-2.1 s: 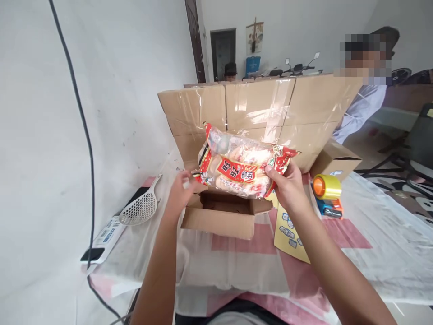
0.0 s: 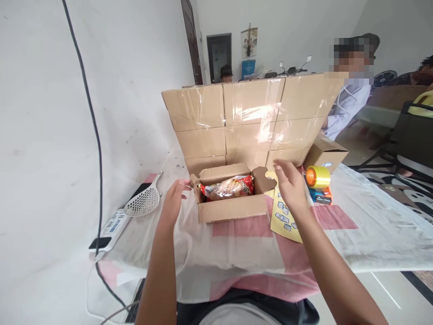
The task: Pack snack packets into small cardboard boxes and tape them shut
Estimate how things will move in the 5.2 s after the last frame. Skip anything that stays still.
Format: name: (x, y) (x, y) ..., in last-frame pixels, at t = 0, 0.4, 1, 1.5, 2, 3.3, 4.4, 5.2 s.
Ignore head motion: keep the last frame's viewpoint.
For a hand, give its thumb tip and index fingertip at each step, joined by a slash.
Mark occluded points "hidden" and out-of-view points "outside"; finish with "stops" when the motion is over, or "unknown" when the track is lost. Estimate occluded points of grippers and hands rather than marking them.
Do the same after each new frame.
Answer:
small brown cardboard box: (231, 197) (230, 198) (232, 197) (231, 196) (228, 195) (230, 184) (230, 184) (218, 186)
left hand: (187, 183)/(191, 183) (211, 205)/(209, 189) (220, 221)/(215, 189) (213, 184)/(203, 176) (240, 202)/(232, 187) (303, 191)/(299, 189) unknown
right hand: (273, 167)/(267, 164) (257, 187)/(248, 190) (248, 182)/(251, 157) (256, 182)/(249, 172) (262, 182)/(255, 176) (321, 169)/(313, 175) (321, 170)/(310, 176) (238, 172)/(234, 170)

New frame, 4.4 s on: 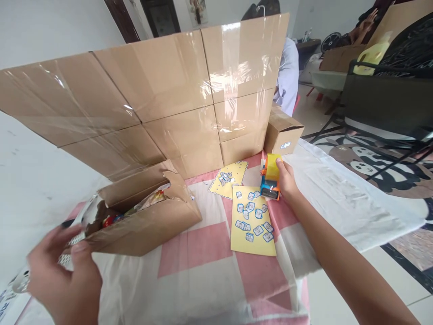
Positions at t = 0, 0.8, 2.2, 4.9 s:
small brown cardboard box: (142, 215) (153, 209) (148, 216) (148, 210)
right hand: (276, 157)/(268, 165) (169, 188)/(170, 183) (297, 158)/(293, 154) unknown

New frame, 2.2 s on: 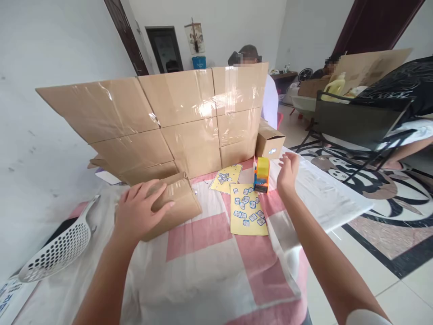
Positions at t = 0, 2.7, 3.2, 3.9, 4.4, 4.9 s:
orange and blue tape dispenser with yellow tape: (261, 174) hidden hidden (277, 181) (281, 177) (282, 178)
left hand: (169, 199)/(167, 186) (273, 203)/(271, 200) (275, 213)/(269, 211) (277, 222)/(264, 212) (280, 210)/(268, 213) (281, 200)/(273, 205)

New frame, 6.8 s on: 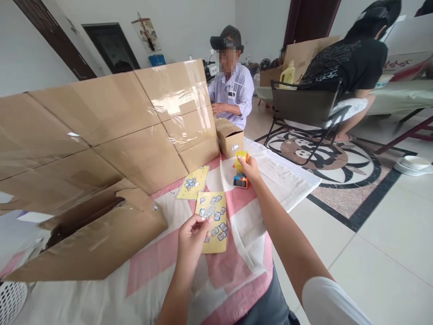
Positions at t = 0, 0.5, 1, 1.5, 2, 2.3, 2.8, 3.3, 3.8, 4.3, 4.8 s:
small brown cardboard box: (101, 237) (101, 237) (101, 237) (106, 226) (121, 218) (112, 230) (112, 231) (117, 226) (118, 227) (114, 230) (112, 234)
left hand: (213, 217)/(205, 229) (155, 238)/(153, 251) (102, 261)/(105, 273) (62, 291)/(71, 302) (16, 256)/(24, 264) (60, 231)/(66, 242) (86, 222)/(87, 239) (86, 227)/(75, 220) (83, 231)/(77, 230) (71, 233)/(66, 233) (41, 237)/(41, 234)
right hand: (237, 154)/(239, 160) (239, 155)/(246, 167) unknown

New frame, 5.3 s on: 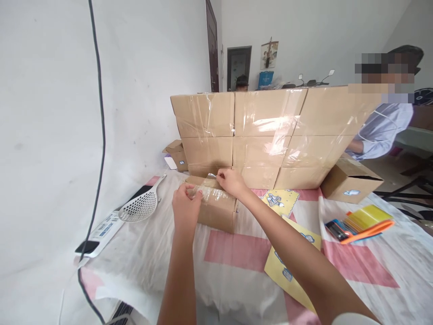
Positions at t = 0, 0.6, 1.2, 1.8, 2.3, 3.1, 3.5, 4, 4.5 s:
small brown cardboard box: (212, 203) (210, 203) (210, 203) (215, 202) (213, 203) (203, 203) (199, 201) stops
left hand: (198, 192)/(194, 188) (203, 191)/(197, 186) (201, 197)/(196, 192) (201, 193)/(191, 192) (198, 199)/(182, 196) (200, 209)/(199, 200) (199, 213)/(198, 202) stops
right hand: (219, 177)/(218, 182) (218, 178)/(217, 183) (218, 179)/(216, 183) (206, 182)/(206, 177) unknown

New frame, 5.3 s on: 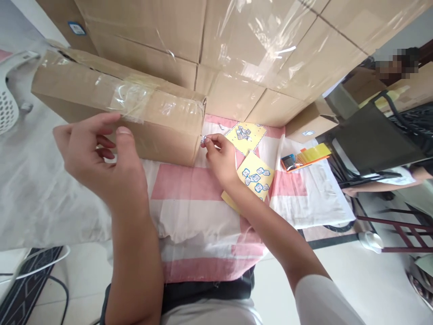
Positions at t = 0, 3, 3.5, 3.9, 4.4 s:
small brown cardboard box: (129, 108) (222, 86) (287, 110) (313, 120) (330, 126)
orange and blue tape dispenser with yellow tape: (306, 157) (306, 157) (316, 161) (310, 142) (303, 118)
left hand: (125, 139)/(121, 112) (229, 178)/(240, 149) (303, 178)/(297, 158) (292, 155)/(288, 147) (286, 136)/(284, 124)
right hand: (207, 135)/(207, 142) (228, 164)/(300, 104) unknown

